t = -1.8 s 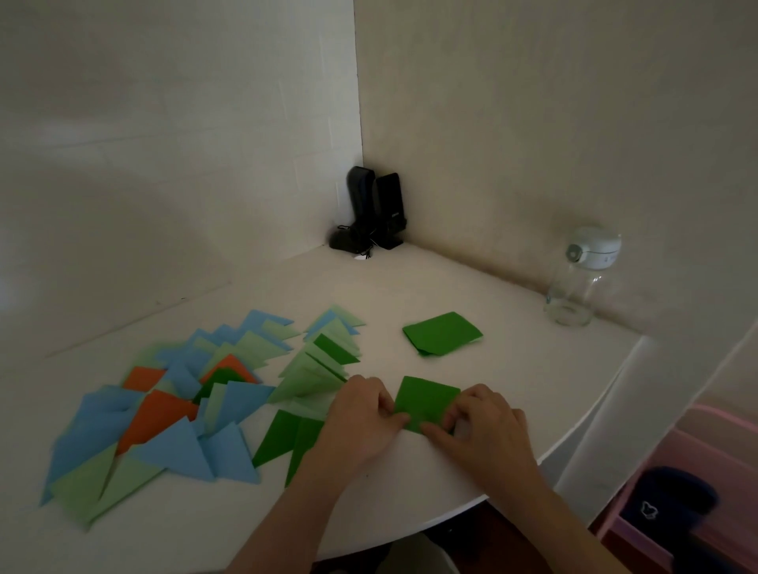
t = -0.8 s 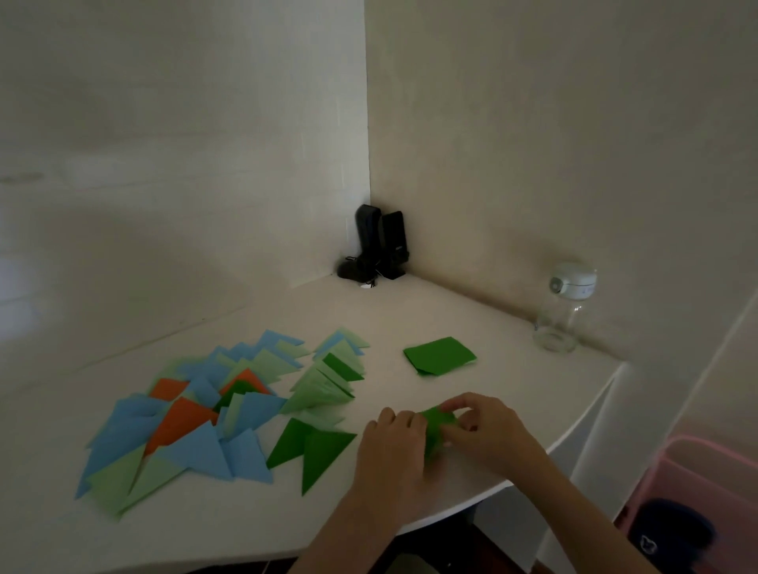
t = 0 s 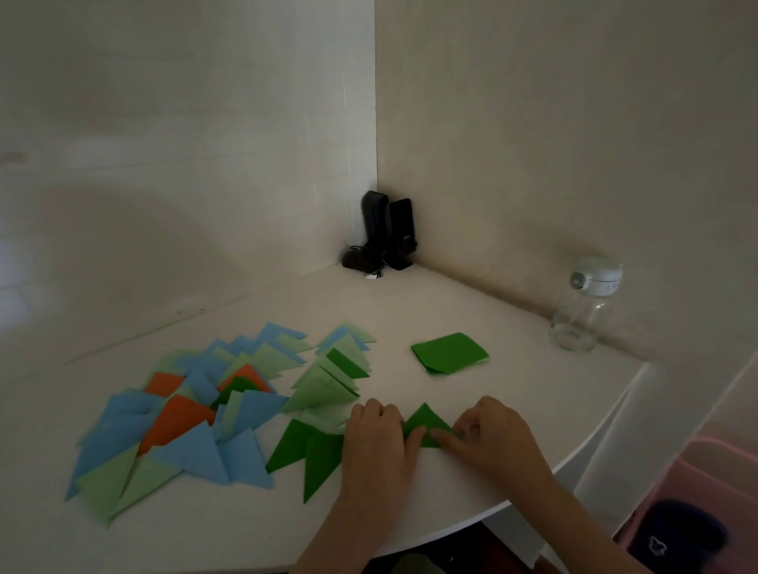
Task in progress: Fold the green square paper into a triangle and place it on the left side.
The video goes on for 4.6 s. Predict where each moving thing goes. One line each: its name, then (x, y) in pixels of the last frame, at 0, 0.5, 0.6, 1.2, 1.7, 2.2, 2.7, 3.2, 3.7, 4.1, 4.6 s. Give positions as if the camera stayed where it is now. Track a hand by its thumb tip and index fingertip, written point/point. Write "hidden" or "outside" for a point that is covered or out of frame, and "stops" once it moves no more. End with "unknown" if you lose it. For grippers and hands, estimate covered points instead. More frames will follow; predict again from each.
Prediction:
dark green paper: (425, 426) (424, 431) (425, 431) (427, 434) (386, 351) (384, 351) stops
dark green paper: (449, 352) (449, 352) (449, 352) (449, 352) (449, 352) (443, 350) (461, 390) (454, 395) (450, 396) (450, 400) (432, 407)
left hand: (425, 422)/(404, 432) (407, 429)/(395, 423) (403, 432)/(394, 425) (423, 426)/(411, 399) (369, 341)/(370, 336) (366, 337)/(369, 324) (418, 416)/(436, 395) (431, 421)/(429, 423) (430, 423)/(429, 421) (422, 420)/(430, 419) (413, 419)/(429, 414)
right hand: (428, 429)/(457, 440) (441, 436)/(467, 428) (445, 439)/(469, 434) (446, 432)/(469, 436) (437, 373)/(446, 358) (440, 359)/(444, 357) (439, 420)/(439, 416) (433, 419)/(444, 422) (432, 423)/(447, 418) (442, 424)/(444, 416) (435, 425)/(438, 422)

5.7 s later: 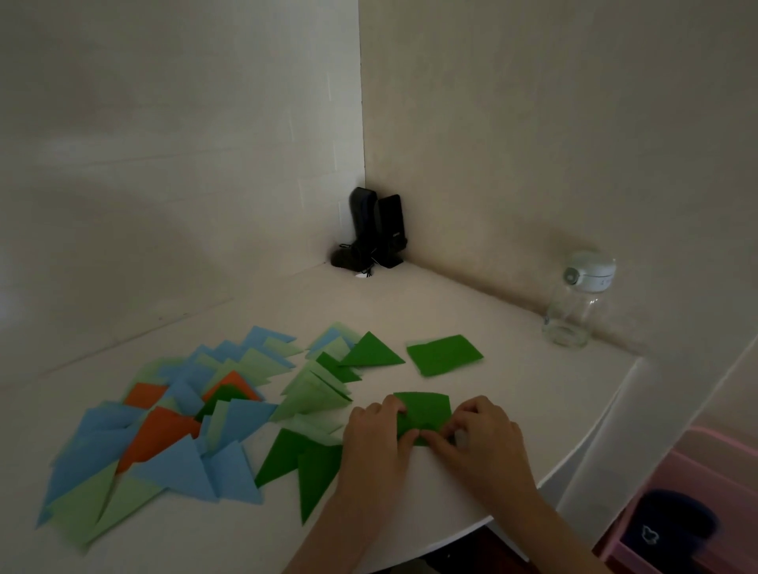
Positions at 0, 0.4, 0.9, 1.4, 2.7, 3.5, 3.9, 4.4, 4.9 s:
dark green paper: (423, 413) (421, 417) (426, 420) (430, 420) (421, 416) (416, 420) (421, 419) (380, 367) (374, 357)
left hand: (417, 416)/(408, 398) (401, 427)/(402, 410) (391, 422)/(396, 415) (447, 438)/(413, 426) (413, 406)/(392, 407) (370, 414)/(385, 410) (416, 417)/(400, 397) (366, 360)/(363, 352) (359, 348)/(355, 334)
right hand: (420, 430)/(443, 438) (432, 439)/(442, 420) (443, 404)/(443, 398) (440, 398)/(443, 394) (420, 413)/(446, 419) (450, 426)/(460, 423) (450, 424)/(460, 422) (442, 380)/(449, 364) (425, 360)/(425, 354)

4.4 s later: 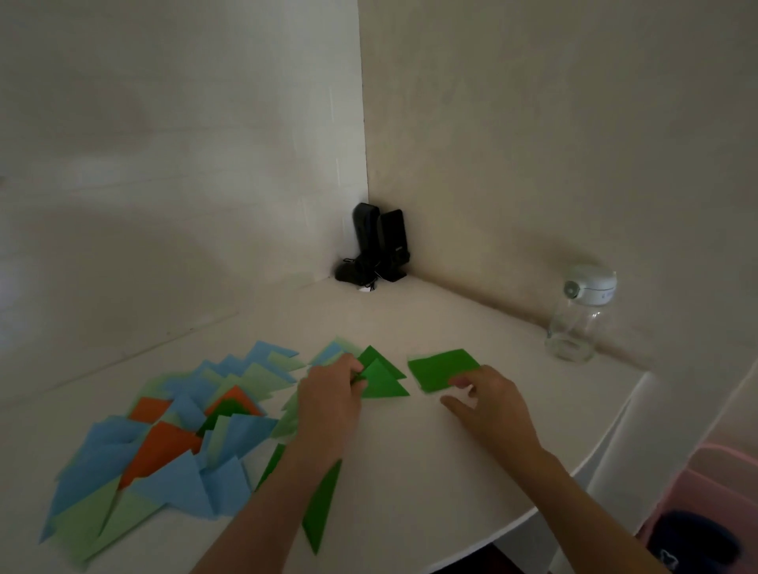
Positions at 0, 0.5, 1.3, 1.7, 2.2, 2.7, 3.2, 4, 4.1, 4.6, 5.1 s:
dark green paper: (443, 368) (435, 364) (446, 412) (441, 420) (442, 417) (436, 422) (435, 420) (424, 426) (425, 425) (426, 416) (428, 416)
left hand: (366, 375)/(363, 367) (360, 363)/(356, 348) (415, 439)/(423, 422) (425, 443)/(421, 443) (427, 439)/(424, 436) (414, 437)/(419, 426) (415, 440)/(417, 432) (441, 460)/(427, 423) (443, 465)/(429, 422) (420, 429)/(413, 430) (424, 423)/(402, 424)
right hand: (442, 395)/(450, 379) (426, 375)/(425, 369) (437, 436)/(433, 434) (433, 447)/(445, 456) (430, 444)/(444, 442) (447, 448)/(446, 430) (443, 422)/(456, 394) (430, 440)/(436, 432) (431, 430)/(436, 427) (431, 446)/(441, 440) (426, 427)/(447, 435)

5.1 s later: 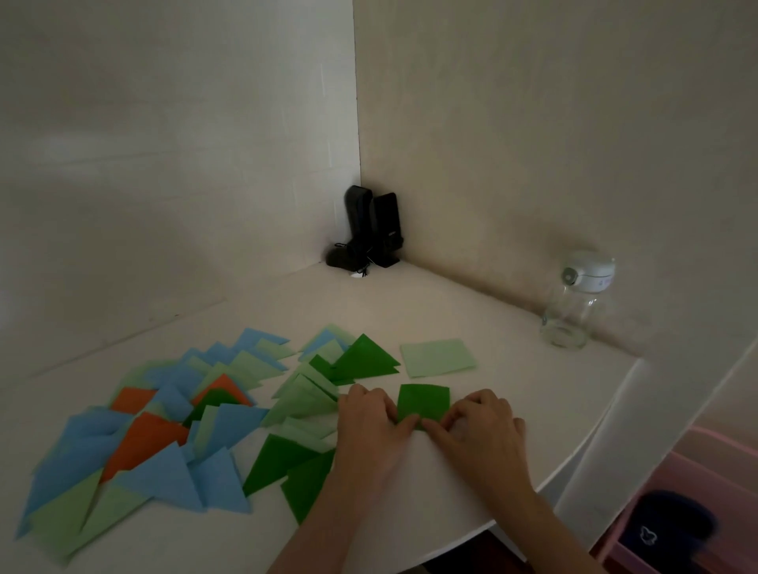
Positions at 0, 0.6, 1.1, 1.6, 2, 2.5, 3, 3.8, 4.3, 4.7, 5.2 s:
dark green paper: (423, 404) (421, 419) (434, 427) (417, 419) (417, 411) (411, 415) (417, 416) (420, 412) (364, 367) (367, 361) (359, 367)
light green paper: (437, 357) (437, 357) (437, 357) (437, 357) (437, 357) (437, 357) (437, 357) (437, 357) (437, 357) (431, 360) (443, 397)
left hand: (418, 411)/(396, 412) (383, 408)/(404, 406) (447, 443)/(436, 433) (403, 432)/(403, 437) (414, 419)/(397, 429) (393, 414)/(387, 407) (397, 403)/(395, 398) (415, 407)/(408, 390) (345, 344)/(345, 344) (345, 366)/(340, 343) (417, 422)/(427, 416)
right hand: (421, 415)/(441, 423) (427, 395)/(429, 393) (446, 420)/(440, 420) (431, 426)/(428, 418) (414, 407)/(437, 415) (419, 407)/(449, 400) (435, 409)/(451, 407) (449, 412)/(451, 406) (406, 370)/(421, 334) (414, 372)/(425, 360) (437, 420)/(439, 431)

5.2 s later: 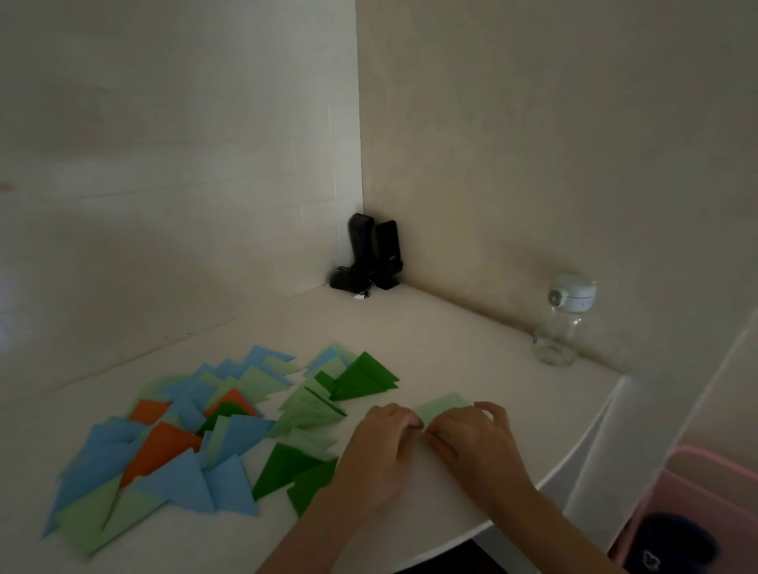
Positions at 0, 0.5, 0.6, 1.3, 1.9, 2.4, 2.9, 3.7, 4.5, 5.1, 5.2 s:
light green paper: (438, 408) (436, 418) (436, 417) (435, 421) (436, 426) (430, 421) (419, 425) (418, 423) (421, 441) stops
left hand: (415, 432)/(424, 427) (423, 440)/(420, 443) (426, 439)/(420, 441) (420, 437)/(421, 436) (414, 443)/(422, 442) (414, 459)/(424, 434) (406, 439)/(416, 440) (416, 429)/(396, 443) (386, 440)/(414, 452) (441, 490)/(417, 478) (413, 483)/(414, 471)
right hand: (433, 431)/(435, 442) (429, 441)/(436, 448) (426, 436)/(437, 446) (427, 440)/(445, 428) (439, 434)/(441, 436) (430, 429)/(432, 424) (432, 446)/(428, 446) (420, 434)/(434, 440) (433, 441)/(432, 424) (463, 452)/(435, 448) (451, 457)/(431, 447)

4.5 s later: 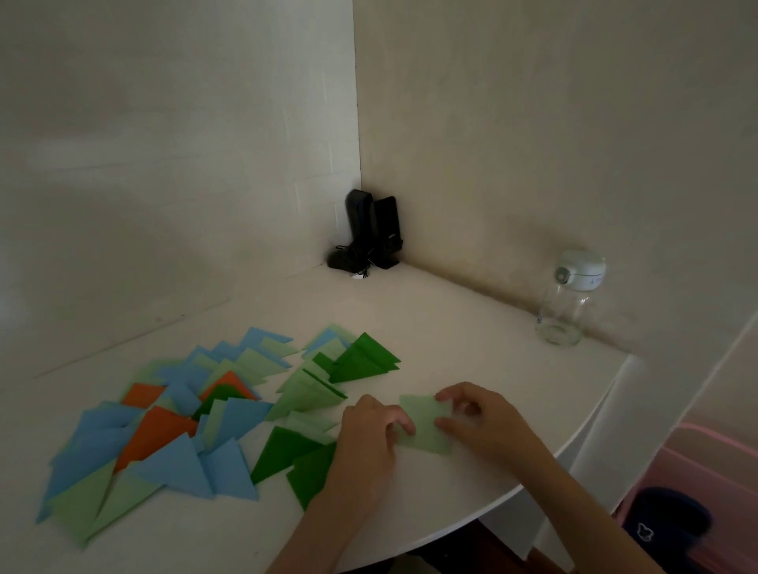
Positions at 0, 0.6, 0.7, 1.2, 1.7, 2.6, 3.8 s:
light green paper: (424, 424) (429, 421) (426, 424) (412, 420) (412, 415) (418, 426) (368, 380)
left hand: (387, 422)/(416, 434) (444, 472)/(419, 460) (415, 464)/(416, 453) (397, 432)/(387, 431) (410, 407)/(386, 413) (408, 417)/(394, 389) (349, 377)/(343, 376)
right hand: (435, 423)/(435, 405) (467, 434)/(437, 430) (454, 438)/(433, 429) (427, 415)/(429, 418) (418, 413)/(437, 420) (440, 426)/(449, 424) (394, 376)/(404, 374)

